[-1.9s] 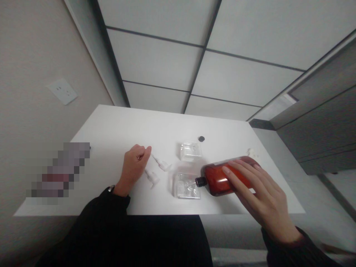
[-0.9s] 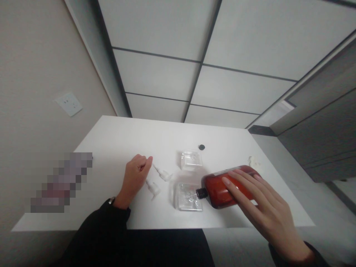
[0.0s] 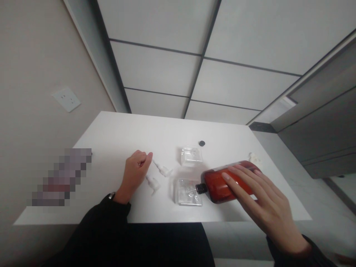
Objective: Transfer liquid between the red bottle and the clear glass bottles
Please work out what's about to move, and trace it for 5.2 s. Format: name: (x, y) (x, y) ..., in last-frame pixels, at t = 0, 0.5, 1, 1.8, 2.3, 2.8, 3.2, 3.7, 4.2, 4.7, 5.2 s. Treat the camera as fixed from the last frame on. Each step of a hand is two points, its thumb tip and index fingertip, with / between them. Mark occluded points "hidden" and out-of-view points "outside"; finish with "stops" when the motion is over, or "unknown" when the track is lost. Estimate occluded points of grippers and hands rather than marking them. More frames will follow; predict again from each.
right hand: (240, 184)/(226, 176) (242, 184)/(226, 177) (242, 184)/(226, 177) (242, 183)/(226, 177) (244, 181)/(224, 176) (245, 182)/(223, 176) (244, 183)/(225, 177) (244, 181)/(221, 175) (246, 181)/(225, 178) (246, 180)/(218, 174) (247, 180)/(217, 175)

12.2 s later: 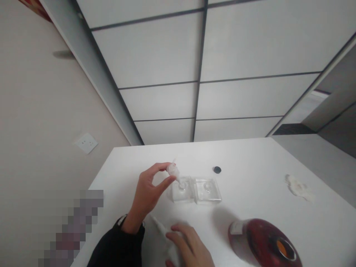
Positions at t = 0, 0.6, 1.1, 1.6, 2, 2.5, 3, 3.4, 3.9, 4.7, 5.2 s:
red bottle: (263, 243) (263, 243) (263, 243) (263, 243) (263, 243) (263, 243) (247, 222) (237, 208) (215, 200) (205, 182) (205, 182)
clear square glass bottle: (182, 191) (182, 191) (182, 191) (182, 190) (182, 189) (183, 189) (183, 188) (182, 190) (167, 186) (160, 183) (160, 181)
clear square glass bottle: (207, 191) (207, 191) (207, 191) (207, 191) (207, 191) (207, 191) (207, 191) (207, 191) (187, 186) (178, 183) (178, 183)
white pump dispenser top: (173, 171) (182, 184) (181, 185) (183, 184) (183, 185) (183, 185) (182, 183) (180, 185) (165, 182) (157, 178) (156, 177)
white pump dispenser top: (168, 237) (168, 236) (195, 208) (226, 178) (214, 181) (207, 187) (207, 187) (207, 187) (187, 182) (177, 178) (177, 178)
left hand: (176, 175)/(172, 168) (185, 190)/(184, 178) (169, 172)/(172, 165) (187, 201)/(183, 172) (187, 200)/(184, 176) (187, 199)/(185, 175) (190, 198)/(183, 166) (189, 200)/(183, 167) (173, 195)/(171, 166) (168, 190)/(164, 163) (168, 189)/(162, 161)
right hand: (171, 254)/(165, 236) (171, 237)/(163, 232) unknown

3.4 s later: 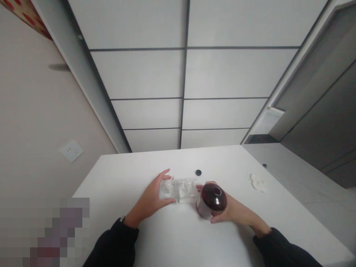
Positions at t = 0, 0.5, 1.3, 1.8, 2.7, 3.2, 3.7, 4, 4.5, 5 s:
red bottle: (211, 201) (193, 195) (187, 178) stops
black bottle cap: (199, 173) (199, 173) (199, 173) (201, 174) (192, 166) (188, 170) stops
clear square glass bottle: (167, 191) (154, 188) (148, 186) stops
clear square glass bottle: (186, 190) (171, 187) (165, 184) stops
white pump dispenser top: (166, 187) (152, 184) (145, 181) stops
white pump dispenser top: (186, 186) (172, 183) (164, 179) stops
left hand: (174, 200)/(169, 171) (160, 196)/(158, 170) (155, 192)/(152, 168) (155, 192)/(151, 167) (154, 192)/(148, 167) (154, 194)/(149, 168) stops
right hand: (210, 227)/(199, 188) (192, 219)/(183, 185) (198, 186)/(194, 165) (200, 177)/(197, 174) (194, 165)/(188, 161) (187, 173)/(183, 168) (185, 178)/(187, 166) (186, 179)/(189, 169) (186, 176)/(183, 169) (190, 171)/(183, 173)

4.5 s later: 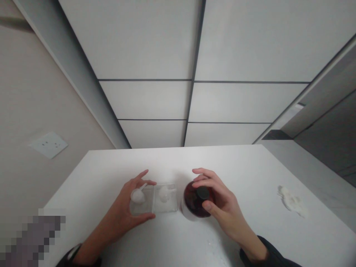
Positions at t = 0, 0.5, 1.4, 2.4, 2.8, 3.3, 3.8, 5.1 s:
crumpled white tissue: (292, 201) (292, 201) (292, 201) (292, 201) (289, 201) (288, 203) (154, 260) (182, 262)
right hand: (199, 202)/(194, 187) (207, 195)/(194, 193) (259, 196)/(253, 222) (231, 254)/(222, 253) (280, 212)/(280, 198) (288, 214)/(278, 197) outside/(148, 266) outside/(185, 264)

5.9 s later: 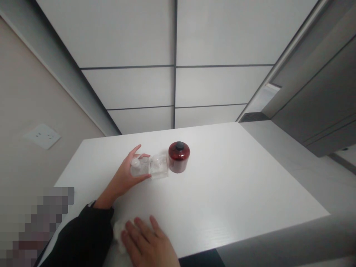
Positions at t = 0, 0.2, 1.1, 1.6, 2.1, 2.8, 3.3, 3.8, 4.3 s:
crumpled white tissue: (121, 234) (185, 185) (182, 181) (170, 182) (194, 173) (127, 247) (224, 175) (238, 148) (236, 144)
right hand: (121, 254)/(117, 233) (177, 216)/(185, 185) (169, 209)/(184, 177) (156, 219)/(169, 182) (186, 192)/(194, 169) (128, 266)/(125, 254) (216, 198)/(224, 174) (225, 157)/(236, 146) (194, 156)/(198, 138)

